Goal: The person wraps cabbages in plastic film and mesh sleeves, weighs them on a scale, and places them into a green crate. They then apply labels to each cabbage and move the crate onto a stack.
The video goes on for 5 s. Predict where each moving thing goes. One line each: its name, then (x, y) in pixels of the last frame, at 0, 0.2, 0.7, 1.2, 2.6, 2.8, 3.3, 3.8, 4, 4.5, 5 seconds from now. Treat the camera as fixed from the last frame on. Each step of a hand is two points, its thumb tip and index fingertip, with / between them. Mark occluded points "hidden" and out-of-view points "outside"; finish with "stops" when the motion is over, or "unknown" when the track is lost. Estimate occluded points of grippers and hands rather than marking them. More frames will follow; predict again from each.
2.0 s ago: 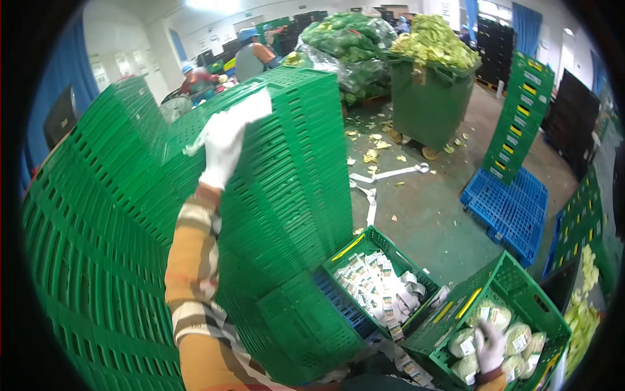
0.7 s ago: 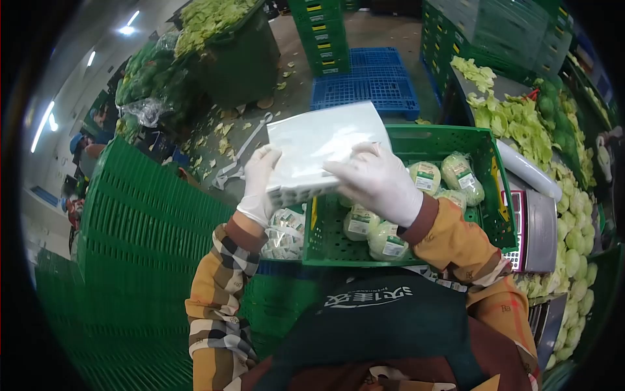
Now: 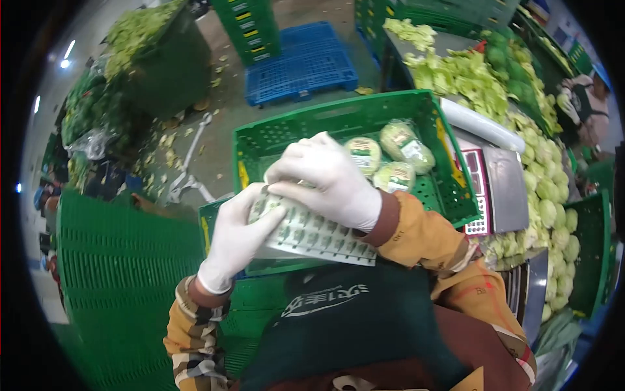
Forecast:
white sheet of green stickers: (312, 233) (334, 226) (340, 238) (240, 246) (264, 235) (263, 240) (239, 237) (245, 250) (246, 246) (270, 246) (245, 269)
left hand: (281, 211)/(280, 195) (297, 205)/(298, 191) (299, 206)/(299, 212) (170, 254)/(184, 246) (205, 240)/(216, 234) (216, 242)/(213, 230) (198, 239)/(195, 233) (204, 240)/(202, 231) (207, 235)/(207, 230) (235, 234)/(237, 230) (199, 268)/(201, 262)
right hand: (280, 190)/(275, 178) (295, 184)/(294, 173) (338, 121)/(338, 123) (391, 125)/(397, 122) (283, 187)/(284, 185) (282, 187)/(284, 186) (276, 181)/(279, 186) (259, 222)/(253, 204) (257, 225)/(259, 213) (256, 219)/(230, 168) (330, 156)/(318, 120)

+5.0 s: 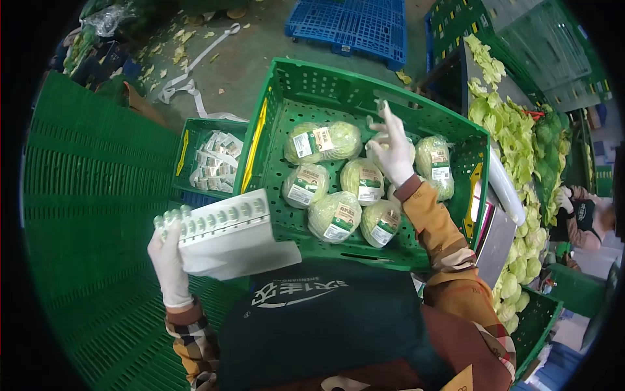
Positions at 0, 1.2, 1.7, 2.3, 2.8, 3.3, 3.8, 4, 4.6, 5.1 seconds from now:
white sheet of green stickers: (229, 238) (197, 234) (189, 241) (196, 237) (209, 235) (212, 235) (224, 240) (272, 248) (445, 342) (537, 232)
left hand: (175, 222)/(178, 213) (146, 232)/(151, 222) (141, 236)/(147, 227) (142, 234)/(148, 222) (142, 230)/(148, 217) (146, 233)/(147, 217) (156, 230)/(150, 206) (167, 204)/(182, 186) (382, 244)/(389, 242) (500, 192)/(508, 184)
right hand: (373, 145)/(385, 103) (339, 140)/(356, 136) (319, 169)/(327, 167) (349, 202)/(354, 183) (398, 199)/(401, 186) (403, 198)/(410, 189) (425, 183)/(432, 177) (416, 177)/(425, 172) (427, 306)/(426, 289) (477, 323)/(483, 316)

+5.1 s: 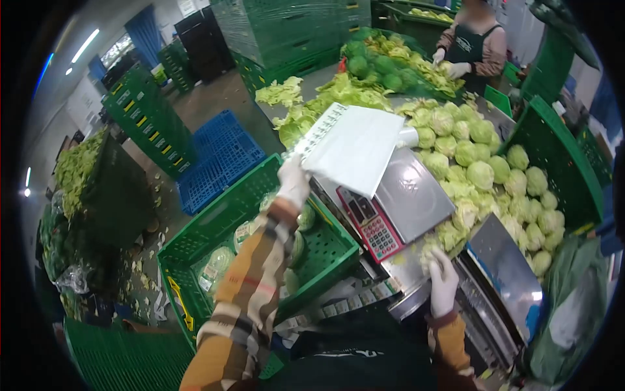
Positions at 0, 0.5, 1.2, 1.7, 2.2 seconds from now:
white sheet of green stickers: (352, 147) (329, 125) hidden hidden hidden
folded green plastic crate: hidden outside outside (250, 384) (235, 385)
left hand: (308, 174)/(303, 162) (286, 168)/(256, 147) outside (260, 386)/outside (242, 390)/outside
right hand: (431, 264)/(434, 250) (413, 263)/(406, 259) (211, 329)/(207, 324) (216, 321)/(228, 318) (215, 321)/(228, 325)

